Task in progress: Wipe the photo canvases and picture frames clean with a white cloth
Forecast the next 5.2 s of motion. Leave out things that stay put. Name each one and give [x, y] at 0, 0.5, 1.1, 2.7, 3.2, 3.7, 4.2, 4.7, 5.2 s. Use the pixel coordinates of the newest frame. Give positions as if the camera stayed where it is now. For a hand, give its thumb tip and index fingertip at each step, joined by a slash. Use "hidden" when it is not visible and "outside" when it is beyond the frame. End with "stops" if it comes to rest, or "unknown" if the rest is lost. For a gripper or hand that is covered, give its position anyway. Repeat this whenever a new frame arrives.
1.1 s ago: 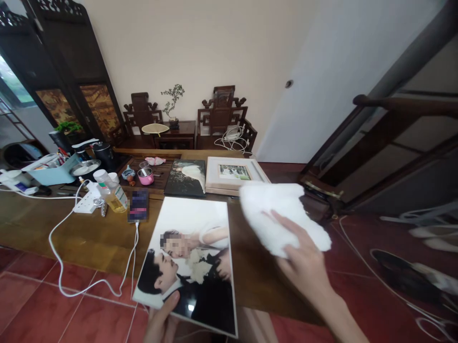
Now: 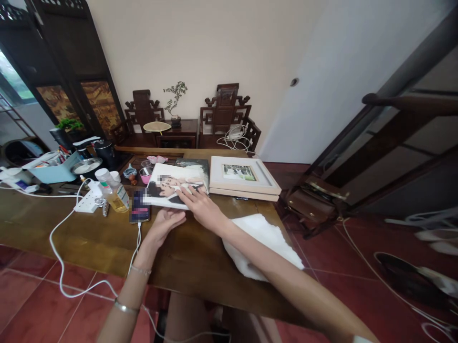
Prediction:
white wedding couple photo panel: [175, 185] [179, 172] [187, 171] [191, 175] stops
dark bride photo canvas: [192, 165] [190, 178] [184, 207] hidden [182, 245] stops
white cloth: [261, 245] [261, 245] [261, 245] [261, 245] [256, 245] [262, 257] [270, 263] [269, 265] [274, 258]
left hand: [185, 213]/[180, 200] [185, 188]/[180, 191] [176, 226]/[170, 232] unknown
right hand: [196, 204]/[176, 192] [201, 190]/[182, 174] [204, 182]/[188, 173] [234, 193]/[228, 192] [270, 246]/[274, 243] [281, 250]/[295, 264] [288, 254]/[305, 247] [294, 263]/[324, 247] [251, 272]/[244, 267]

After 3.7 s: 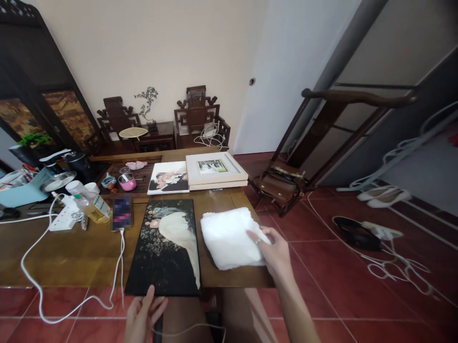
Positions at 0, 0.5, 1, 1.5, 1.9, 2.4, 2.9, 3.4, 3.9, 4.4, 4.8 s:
dark bride photo canvas: [166, 244] [166, 243] [166, 244] [166, 244] [172, 256] [190, 253] [199, 235] [199, 228] [203, 227] stops
white cloth: [231, 238] [236, 242] [236, 244] [240, 237] [252, 229] [268, 215] [241, 226] [240, 216] [231, 203] [229, 203] [233, 207]
left hand: [157, 287]/[149, 298] [156, 291]/[150, 299] [156, 290]/[151, 298] [158, 285]/[153, 289] [155, 290]/[141, 301] [155, 260]/[149, 261] [167, 229]/[159, 227] [165, 217]/[163, 216] [178, 226]/[178, 213] stops
right hand: [250, 230]/[262, 239] [254, 232]/[267, 224] [260, 238]/[280, 220] [228, 255]/[223, 251] [266, 226]/[261, 224] [272, 216]/[276, 207] [244, 248]/[231, 250] [240, 238]/[224, 231] [229, 218]/[217, 213] [230, 217]/[218, 211] [230, 220]/[219, 215]

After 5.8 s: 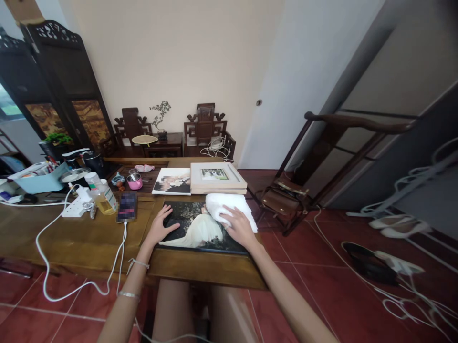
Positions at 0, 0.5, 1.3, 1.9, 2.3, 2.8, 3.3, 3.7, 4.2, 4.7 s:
white cloth: [230, 212] [228, 214] [220, 204] [225, 221] [225, 212] [234, 248] [225, 209] [226, 237] [231, 234] [225, 207]
right hand: [226, 222]/[217, 217] [229, 229]/[215, 220] [222, 220]/[206, 212] [230, 244]/[210, 235] [221, 231]/[209, 224] [236, 277]/[217, 269] [219, 225]/[211, 220] [229, 264]/[214, 261] [228, 259]/[216, 255] [217, 218]/[212, 213]

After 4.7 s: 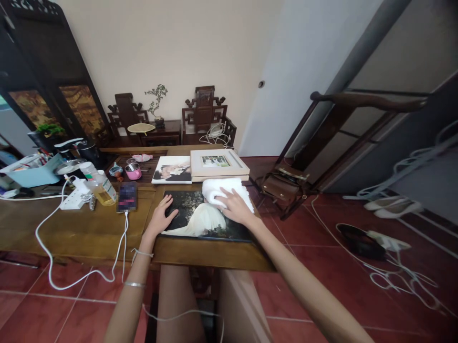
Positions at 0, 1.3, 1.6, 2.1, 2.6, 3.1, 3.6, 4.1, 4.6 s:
white cloth: [227, 194] [228, 229] [225, 194] [227, 218] [232, 213] [227, 196] [227, 221] [224, 203] [226, 192]
right hand: [219, 206]/[214, 200] [231, 254]/[219, 252] [217, 204]/[211, 200] [229, 241]/[218, 238] [229, 233]/[218, 228] [219, 206]/[213, 201] [228, 246]/[216, 243] [218, 218]/[211, 213] [217, 204]/[212, 198]

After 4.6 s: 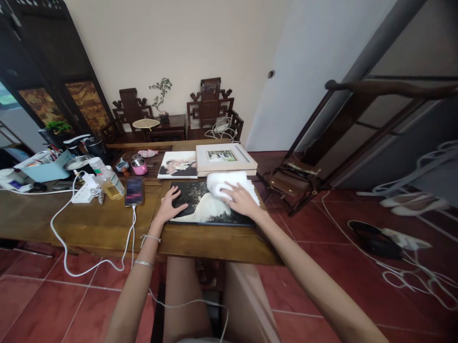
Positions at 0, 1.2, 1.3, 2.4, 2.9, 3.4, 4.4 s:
white cloth: [231, 187] [217, 220] [218, 218] [214, 192] [214, 189] [217, 213] [213, 191]
left hand: [187, 205]/[183, 192] [183, 200]/[184, 191] [183, 200]/[184, 191] [180, 199]/[182, 191] [177, 197]/[180, 190] [176, 198]/[180, 189] [180, 198]/[182, 191]
right hand: [223, 198]/[218, 192] [222, 247]/[207, 245] [222, 240]/[210, 238] [206, 207]/[200, 201] [204, 201]/[200, 195] [220, 236]/[208, 233] [204, 191]/[202, 186]

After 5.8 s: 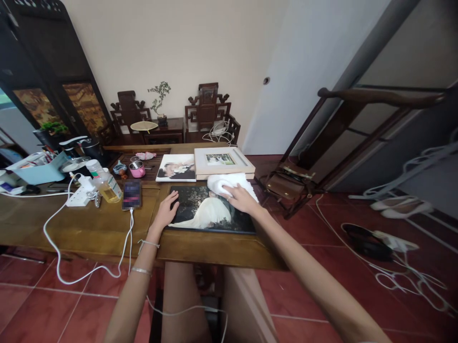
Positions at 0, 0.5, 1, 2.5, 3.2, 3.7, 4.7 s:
white cloth: [230, 187] [236, 214] [234, 205] [232, 193] [230, 189] [225, 218] [242, 201]
right hand: [224, 194]/[220, 192] [236, 234]/[227, 233] [230, 222]/[222, 219] [221, 204]/[216, 199] [221, 198]/[217, 194] [229, 241]/[220, 239] [239, 213]/[235, 209]

